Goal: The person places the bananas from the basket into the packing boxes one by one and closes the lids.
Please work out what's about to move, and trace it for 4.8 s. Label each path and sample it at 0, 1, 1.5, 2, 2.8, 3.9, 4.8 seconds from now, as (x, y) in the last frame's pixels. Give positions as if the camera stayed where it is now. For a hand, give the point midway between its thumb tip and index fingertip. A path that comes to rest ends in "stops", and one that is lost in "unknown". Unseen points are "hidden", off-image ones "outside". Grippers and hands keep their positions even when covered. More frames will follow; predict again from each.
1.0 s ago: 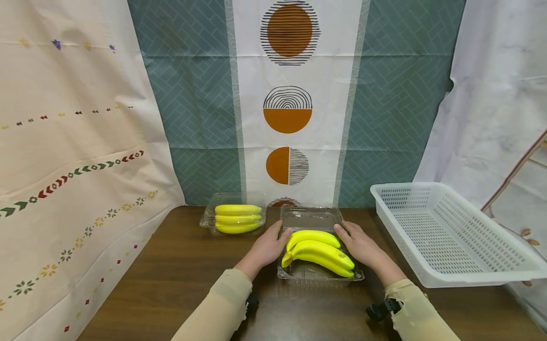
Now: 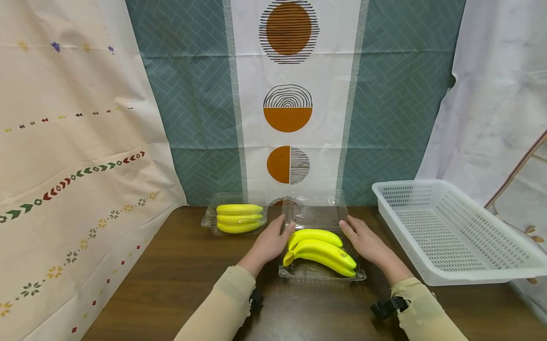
left hand: (287, 220) (285, 212) (283, 209) (282, 208) (282, 208) (280, 222) (282, 239)
right hand: (342, 220) (347, 212) (347, 211) (349, 209) (355, 211) (358, 224) (360, 242)

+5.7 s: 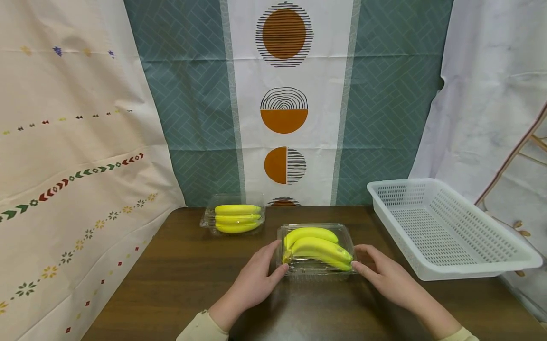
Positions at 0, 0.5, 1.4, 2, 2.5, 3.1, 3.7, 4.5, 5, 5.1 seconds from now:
left hand: (281, 253) (279, 255) (278, 268) (276, 275) (274, 277) (271, 276) (273, 276) (278, 259) (289, 265) (291, 267)
right hand: (350, 256) (350, 258) (354, 262) (355, 272) (357, 273) (358, 275) (355, 273) (355, 261) (347, 268) (345, 271)

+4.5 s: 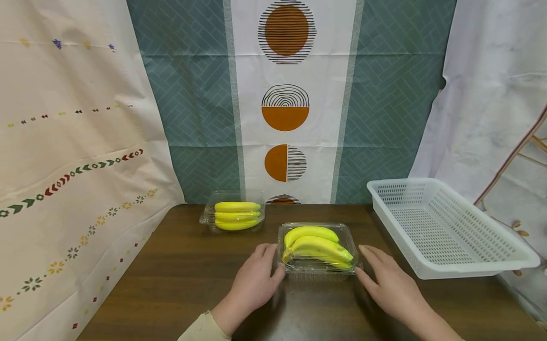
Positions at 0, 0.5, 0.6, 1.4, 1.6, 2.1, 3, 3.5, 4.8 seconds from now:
clear plastic clamshell box of bananas: (317, 248) (317, 248) (317, 248) (317, 248) (316, 246) (313, 241) (308, 229) (304, 222) (299, 209)
left hand: (278, 257) (289, 263) (291, 264) (297, 271) (297, 269) (294, 263) (290, 248) (288, 239) (285, 223)
right hand: (355, 259) (347, 266) (345, 269) (337, 275) (337, 273) (333, 267) (326, 250) (322, 241) (315, 223)

